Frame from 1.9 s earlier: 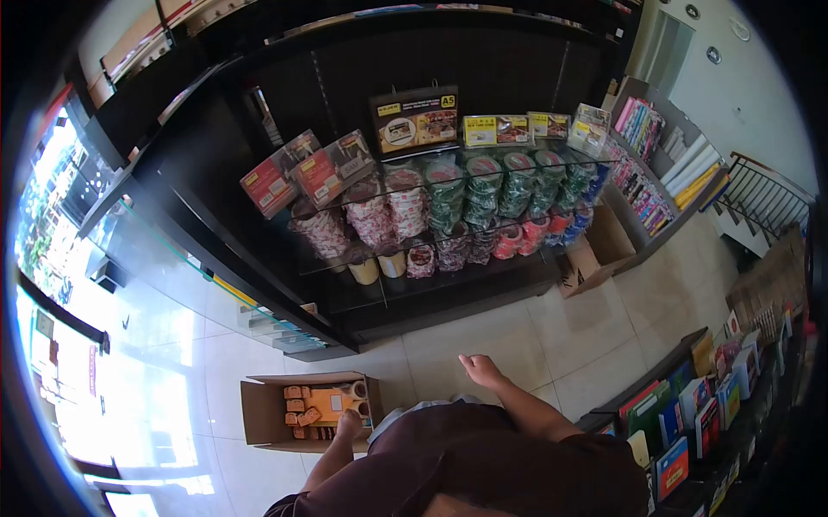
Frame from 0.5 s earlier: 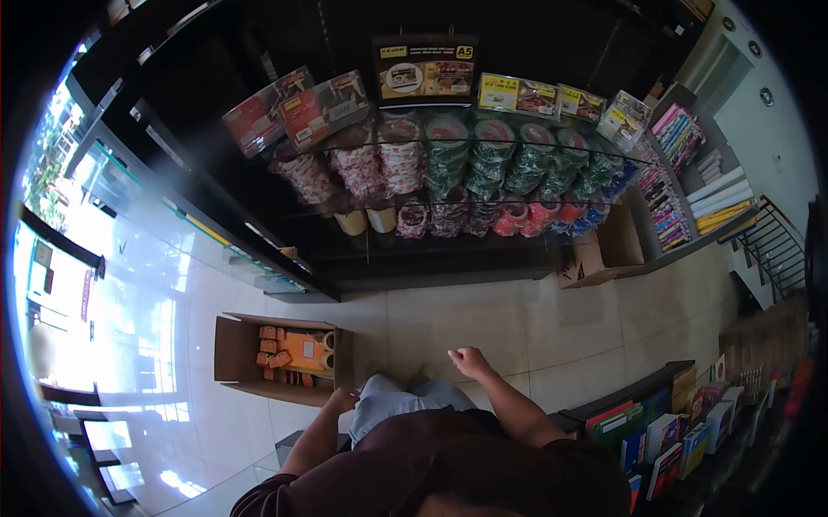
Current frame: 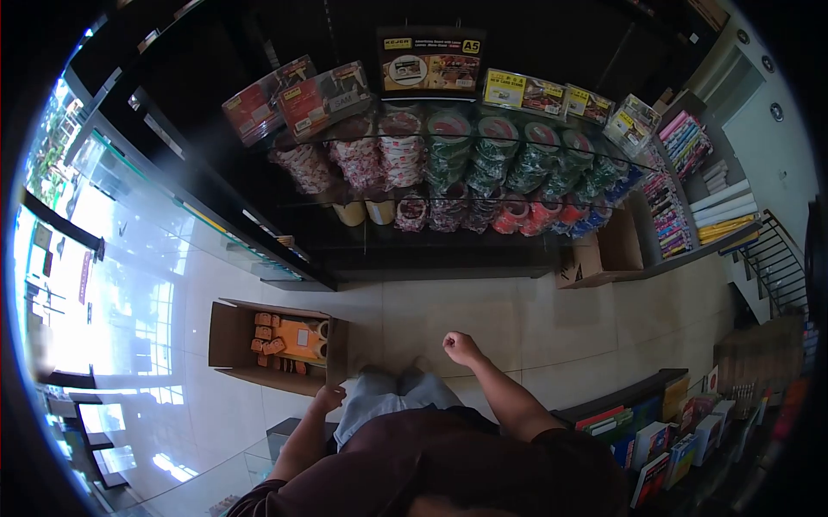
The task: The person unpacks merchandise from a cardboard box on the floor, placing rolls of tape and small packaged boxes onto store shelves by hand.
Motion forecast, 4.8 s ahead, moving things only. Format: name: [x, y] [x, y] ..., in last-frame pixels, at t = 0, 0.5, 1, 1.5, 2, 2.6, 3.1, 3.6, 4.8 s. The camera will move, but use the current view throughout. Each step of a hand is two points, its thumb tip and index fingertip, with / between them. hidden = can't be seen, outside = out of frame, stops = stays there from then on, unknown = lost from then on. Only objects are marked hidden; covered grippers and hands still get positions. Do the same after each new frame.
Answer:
stack of tan packing tape rolls: [323, 350] [323, 350] [323, 350] [323, 350] [321, 346] [319, 357] [295, 373] [290, 365] [315, 359]
left hand: [346, 397]/[346, 395] [340, 387]/[339, 385] [315, 398]/[316, 396] [306, 384]/[304, 380] [325, 347]/[308, 342] [320, 349]/[310, 346] [289, 384]/[281, 368] [269, 370]/[273, 360] [287, 356]/[294, 353]
right hand: [447, 346]/[445, 344] [445, 354]/[445, 353] [377, 372]/[388, 373] [373, 361]/[374, 361] [378, 376]/[379, 375] [378, 371]/[379, 371] [353, 367]/[353, 365] [312, 382]/[314, 361] [307, 388]/[313, 344]

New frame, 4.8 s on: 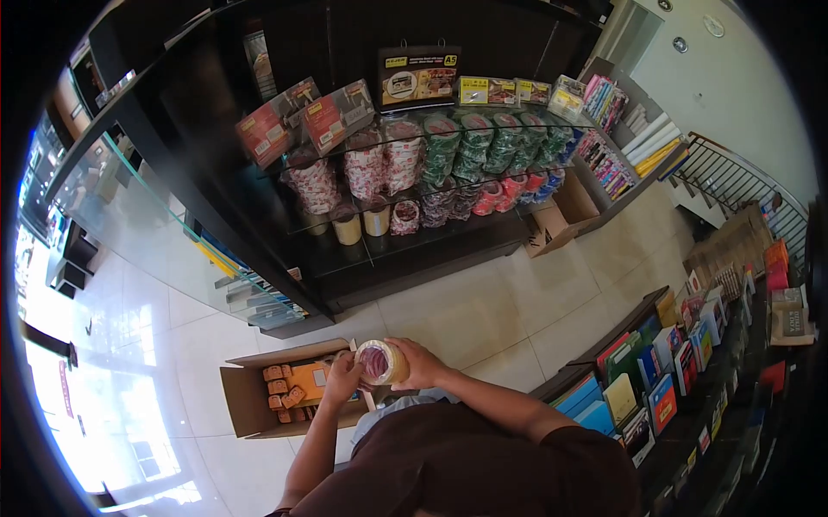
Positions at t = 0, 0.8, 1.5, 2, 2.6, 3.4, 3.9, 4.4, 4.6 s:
stack of tan packing tape rolls: [382, 363] [426, 337] [384, 312] [339, 270] [326, 254] [317, 241] stops
left hand: [364, 364]/[368, 360] [447, 347]/[406, 323] [399, 315]/[360, 301] [353, 270]/[317, 259] [338, 258]/[308, 242] [321, 241]/[319, 243] [321, 233]/[316, 233] [342, 272]/[339, 272] [371, 387]/[367, 384]
right hand: [396, 386]/[389, 339] [441, 361]/[433, 318] [421, 339]/[417, 302] [431, 346]/[432, 326] [421, 356]/[422, 335] [417, 357]/[420, 336] [420, 358]/[426, 338] [428, 368]/[433, 349] [450, 382]/[456, 368]

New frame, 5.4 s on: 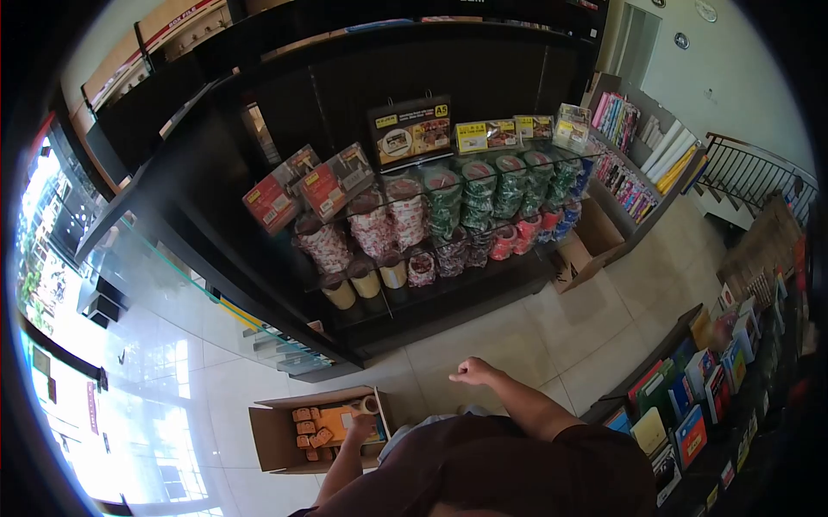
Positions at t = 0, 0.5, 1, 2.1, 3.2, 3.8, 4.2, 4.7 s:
left hand: [372, 421]/[376, 420] [382, 444]/[384, 445] [418, 436]/[419, 436] [413, 468]/[403, 464] [363, 417]/[353, 407] [366, 414]/[357, 412] [369, 407]/[360, 411] [363, 409]/[367, 412]
right hand: [452, 379]/[464, 380] [506, 404]/[507, 409] [506, 389]/[507, 395] [491, 384]/[487, 384] [446, 421]/[445, 420] [451, 416]/[449, 416] [443, 419]/[441, 418] [450, 414]/[450, 413]

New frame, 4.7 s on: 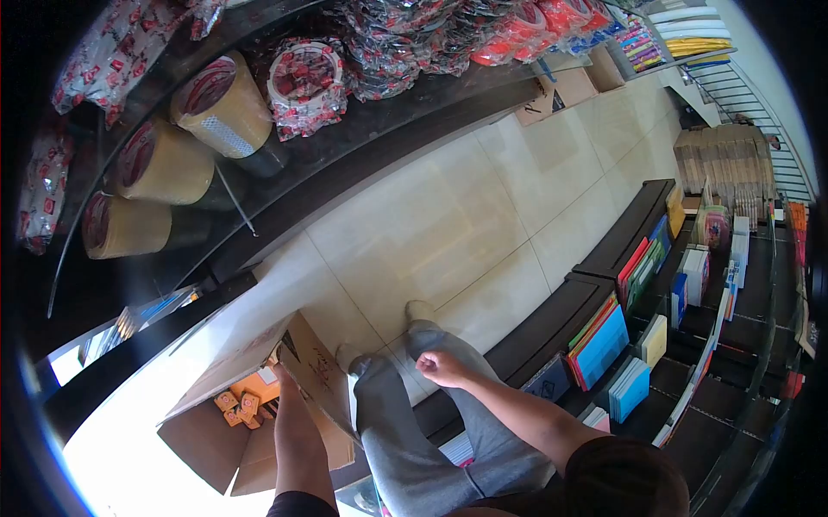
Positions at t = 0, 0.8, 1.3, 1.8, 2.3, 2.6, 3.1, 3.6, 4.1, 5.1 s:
stack of tan packing tape rolls: [277, 358] [278, 358] [292, 394] [312, 469] outside outside outside outside outside [161, 320]
left hand: [278, 356]/[285, 354] [287, 359]/[284, 363] [294, 394]/[296, 402] [306, 486]/[320, 487] outside outside unknown
right hand: [422, 370]/[420, 367] [407, 371]/[403, 368] [405, 385]/[402, 383] [412, 445]/[405, 442] outside/[376, 508] outside outside outside outside [190, 354]/[154, 298]

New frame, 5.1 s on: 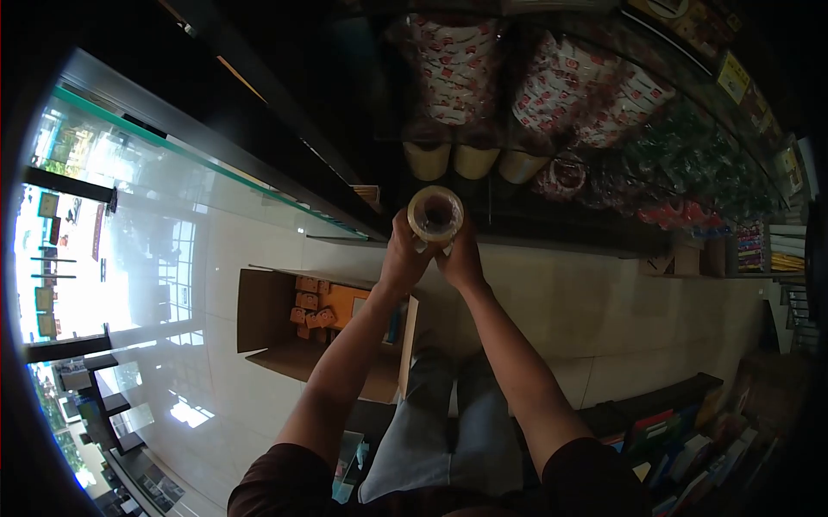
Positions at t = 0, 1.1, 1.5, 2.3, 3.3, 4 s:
stack of tan packing tape rolls: [436, 216] [425, 175] [427, 176] [430, 178] [526, 192] [516, 177]
left hand: [443, 242]/[416, 209] [435, 196]/[405, 168] [435, 197]/[405, 168] [435, 198]/[409, 171] [526, 214]/[499, 184] [518, 200]/[484, 175]
right hand: [436, 245]/[455, 205] [427, 204]/[450, 169] [473, 205]/[501, 173] [514, 185]/[536, 151] [530, 234]/[548, 195] [504, 225]/[532, 183]

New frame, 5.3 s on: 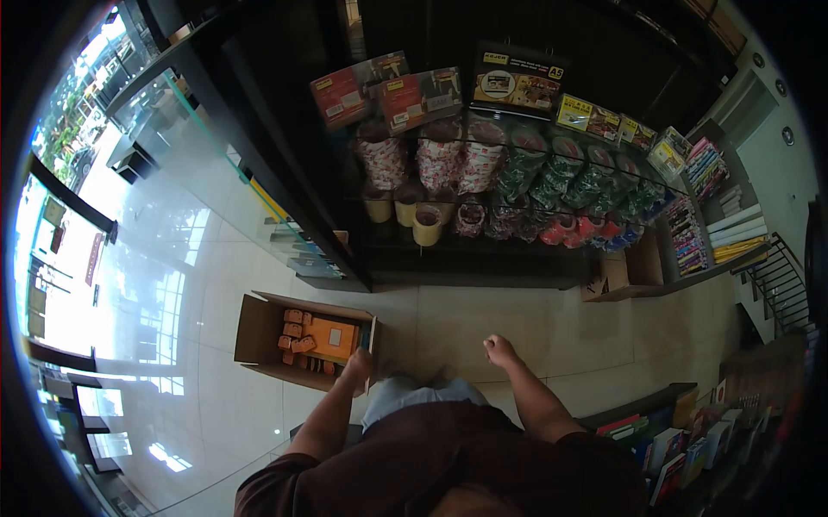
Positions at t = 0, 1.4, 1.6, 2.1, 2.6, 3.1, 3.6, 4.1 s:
left hand: [370, 360]/[367, 356] [389, 255]/[384, 239] [414, 211]/[405, 192] [438, 183]/[423, 161] [434, 184]/[423, 174] [424, 202]/[406, 193] [387, 165]/[363, 146] [388, 156]/[363, 139]
right hand: [484, 343]/[485, 344] [437, 246]/[442, 225] [442, 205]/[452, 189] [437, 193]/[440, 186] [441, 199]/[442, 191] [452, 195]/[460, 187] [428, 171]/[433, 157] [433, 179]/[435, 170]

